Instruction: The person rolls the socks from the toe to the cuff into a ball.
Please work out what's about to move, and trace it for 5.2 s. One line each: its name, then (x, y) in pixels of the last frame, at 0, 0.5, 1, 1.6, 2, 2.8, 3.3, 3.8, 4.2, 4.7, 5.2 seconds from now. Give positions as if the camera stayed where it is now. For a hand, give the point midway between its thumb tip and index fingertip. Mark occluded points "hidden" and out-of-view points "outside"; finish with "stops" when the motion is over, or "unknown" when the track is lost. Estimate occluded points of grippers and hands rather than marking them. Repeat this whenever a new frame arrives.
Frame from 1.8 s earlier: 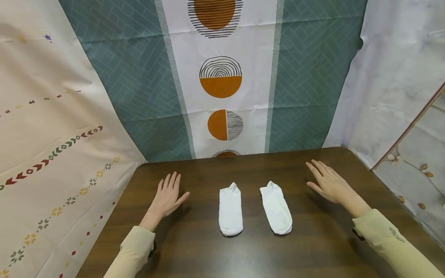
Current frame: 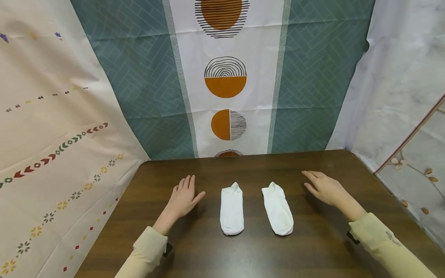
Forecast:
left hand: (197, 185) (204, 188) (211, 190) (218, 190) (224, 193) (235, 197) (246, 197) (252, 202) (256, 205) (259, 207) (260, 209)
right hand: (303, 179) (301, 181) (299, 183) (297, 184) (296, 184) (294, 186) (290, 184) (287, 186) (286, 186) (286, 187) (285, 190)

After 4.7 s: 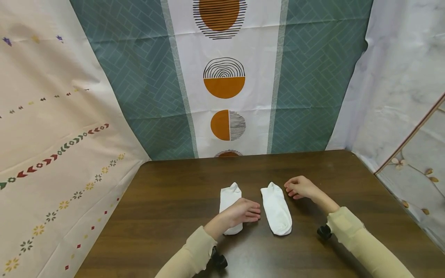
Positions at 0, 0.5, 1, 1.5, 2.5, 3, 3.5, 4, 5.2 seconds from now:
left hand: (257, 207) (259, 209) (262, 212) (264, 210) (269, 210) (270, 207) (269, 205) (270, 204) (265, 202)
right hand: (285, 187) (283, 190) (281, 192) (279, 194) (276, 194) (276, 192) (275, 189) (273, 190) (270, 188)

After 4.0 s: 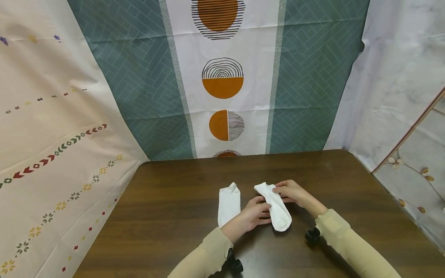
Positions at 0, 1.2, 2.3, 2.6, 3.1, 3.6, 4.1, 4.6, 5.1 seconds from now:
white ankle sock: (275, 206) (270, 204) (264, 203) (262, 203) (257, 203) (253, 203) (248, 205) (242, 206) (238, 206)
left hand: (269, 203) (263, 201) (260, 207) (256, 209) (249, 209) (245, 209) (239, 209) (233, 211) (230, 212)
right hand: (272, 189) (269, 188) (262, 185) (261, 186) (258, 187) (257, 188) (253, 190) (249, 190) (244, 189)

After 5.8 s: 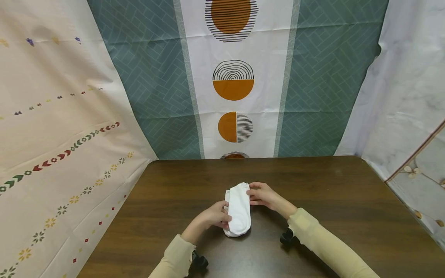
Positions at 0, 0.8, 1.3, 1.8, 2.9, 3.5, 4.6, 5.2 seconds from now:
left hand: (230, 215) (227, 214) (224, 214) (223, 215) (226, 212) (230, 215) (231, 219) (232, 232)
right hand: (244, 191) (241, 190) (241, 196) (241, 195) (236, 200) (237, 204) (237, 209) (237, 216)

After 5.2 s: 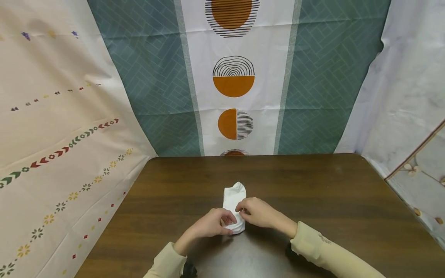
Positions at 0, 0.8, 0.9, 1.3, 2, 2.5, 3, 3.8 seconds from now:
left hand: (232, 229) (229, 222) (229, 221) (228, 219) (229, 225) (231, 230) (233, 236) (232, 234)
right hand: (237, 213) (235, 231) (235, 232) (235, 234) (236, 234) (236, 233) stops

